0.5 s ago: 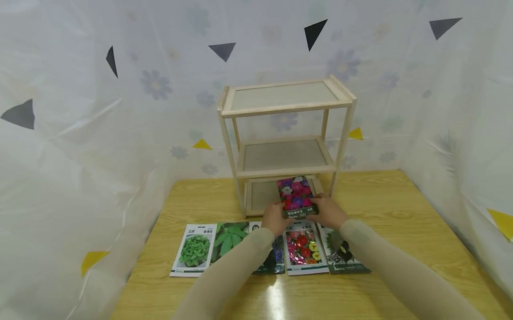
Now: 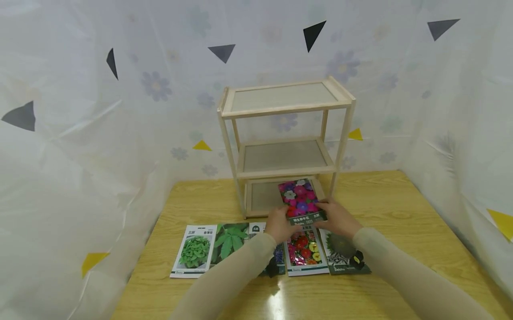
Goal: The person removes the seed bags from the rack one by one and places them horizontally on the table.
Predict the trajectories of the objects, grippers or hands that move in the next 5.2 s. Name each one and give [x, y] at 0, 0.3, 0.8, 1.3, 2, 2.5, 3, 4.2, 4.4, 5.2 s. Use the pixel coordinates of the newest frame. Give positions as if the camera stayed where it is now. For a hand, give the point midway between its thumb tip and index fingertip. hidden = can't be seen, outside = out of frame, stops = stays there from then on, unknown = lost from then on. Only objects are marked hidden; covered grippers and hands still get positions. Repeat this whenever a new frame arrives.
seed bag with pink and purple flowers: [301, 202] [306, 205] [313, 211] [320, 218] [342, 229] [355, 227] [363, 227] [374, 238] [376, 240] [379, 239]
left hand: [298, 216] [303, 222] [311, 230] [318, 239] [339, 250] [350, 248] [359, 249] [373, 265] [381, 271] [387, 274]
right hand: [316, 214] [322, 218] [329, 225] [338, 235] [361, 246] [372, 245] [380, 245] [397, 253] [399, 255] [402, 254]

